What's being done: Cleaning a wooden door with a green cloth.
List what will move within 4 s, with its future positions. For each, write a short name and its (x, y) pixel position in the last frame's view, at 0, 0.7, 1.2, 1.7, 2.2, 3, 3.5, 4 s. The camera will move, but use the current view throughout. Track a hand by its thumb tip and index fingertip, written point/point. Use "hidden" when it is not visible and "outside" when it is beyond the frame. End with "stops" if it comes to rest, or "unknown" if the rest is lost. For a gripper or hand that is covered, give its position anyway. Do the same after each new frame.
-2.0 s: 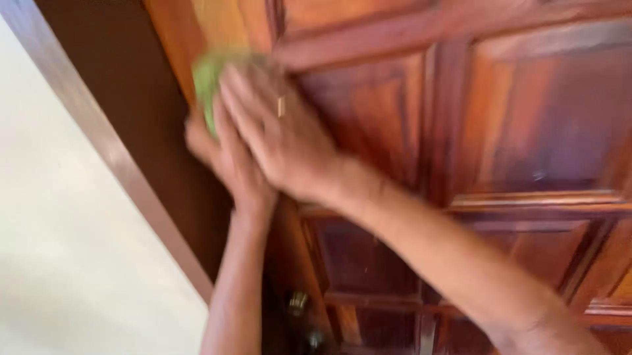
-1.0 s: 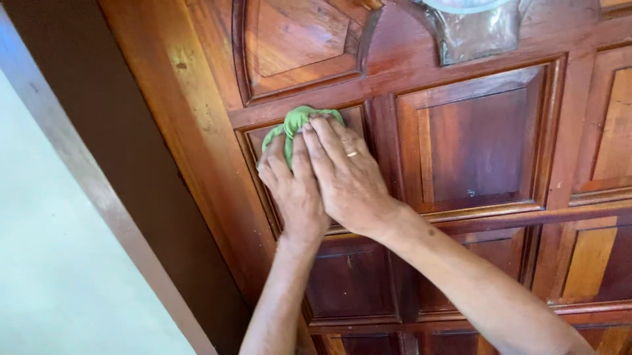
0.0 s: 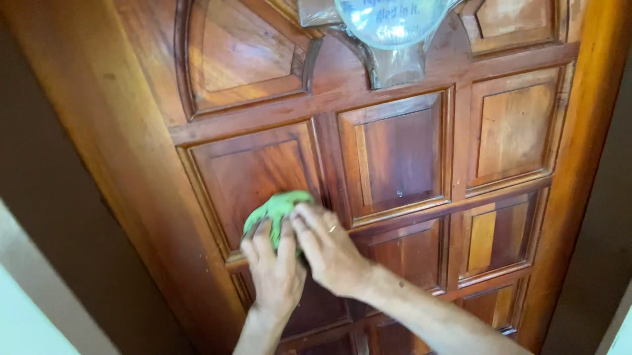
green cloth: (278, 217) (327, 155) (365, 116) (405, 126) (419, 164) (535, 23) (532, 18) (492, 2)
left hand: (289, 242)/(287, 217) (337, 191)/(340, 160) (375, 155)/(380, 121) (413, 163)/(426, 132) (423, 194)/(442, 165) (527, 66)/(559, 24) (536, 49)/(549, 14) (489, 28)/outside
right hand: (301, 243)/(295, 214) (352, 192)/(351, 157) (383, 156)/(390, 118) (422, 166)/(433, 131) (438, 202)/(446, 172) (557, 54)/(543, 32) (533, 53)/(554, 14) unknown

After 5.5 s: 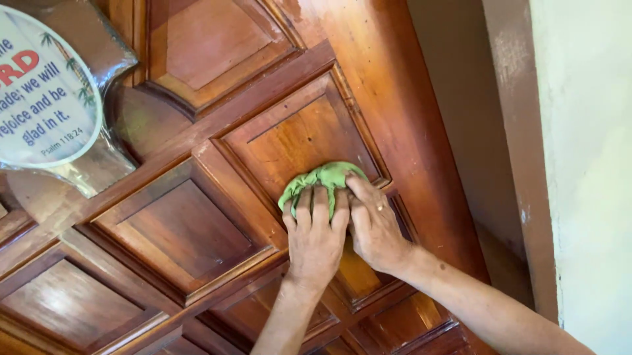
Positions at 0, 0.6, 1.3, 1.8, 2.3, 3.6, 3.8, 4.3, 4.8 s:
green cloth: (323, 185) (317, 26) (290, 16) (270, 8) (353, 118) (226, 314) (182, 336) outside outside
left hand: (339, 211)/(340, 185) (341, 78)/(350, 34) outside unknown
right hand: (351, 207)/(348, 192) (362, 73)/(355, 37) outside (240, 51)/(215, 29) (394, 132)/(378, 107) (244, 324)/(242, 319) (199, 350)/(191, 343) outside outside

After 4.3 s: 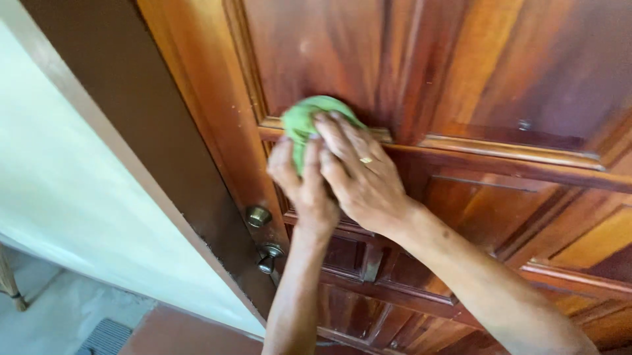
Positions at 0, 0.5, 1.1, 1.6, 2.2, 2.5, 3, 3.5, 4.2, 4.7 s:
green cloth: (314, 126) (312, 129) (291, 197) (279, 176) (323, 195) (330, 175) (368, 196) (495, 210) (487, 206) (447, 197)
left hand: (328, 155)/(312, 137) (331, 156)/(316, 141) (314, 214)/(293, 205) (302, 203)/(282, 184) (338, 216)/(330, 199) (347, 203)/(345, 183) (383, 228)/(375, 205) (500, 246)/(518, 229) (489, 235)/(503, 216) (457, 225)/(465, 206)
right hand: (328, 163)/(327, 145) (322, 161)/(324, 152) (299, 228)/(293, 207) (300, 207)/(289, 184) (334, 219)/(336, 213) (352, 205)/(354, 194) (375, 236)/(379, 217) (497, 244)/(512, 242) (487, 236)/(504, 230) (447, 228)/(458, 225)

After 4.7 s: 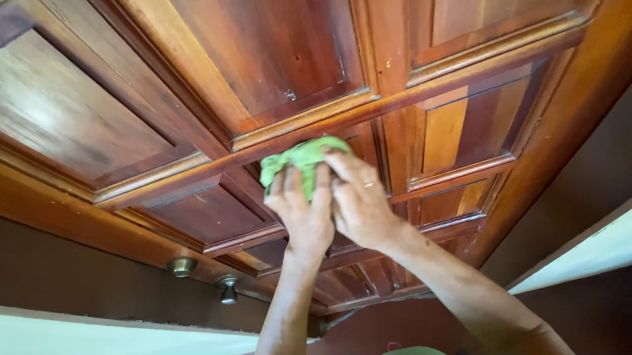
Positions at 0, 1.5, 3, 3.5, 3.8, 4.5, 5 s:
green cloth: (303, 164) (354, 180) (300, 159) (334, 192) (335, 152) (356, 191) (345, 166)
left hand: (327, 182)/(321, 163) (369, 207)/(379, 186) (316, 185)/(321, 163) (347, 215)/(352, 195) (352, 180)/(359, 158) (369, 215)/(375, 196) (361, 189)/(365, 171)
right hand: (321, 189)/(326, 182) (381, 210)/(378, 193) (329, 190)/(326, 178) (357, 213)/(357, 202) (360, 179)/(360, 170) (377, 217)/(378, 203) (367, 194)/(370, 183)

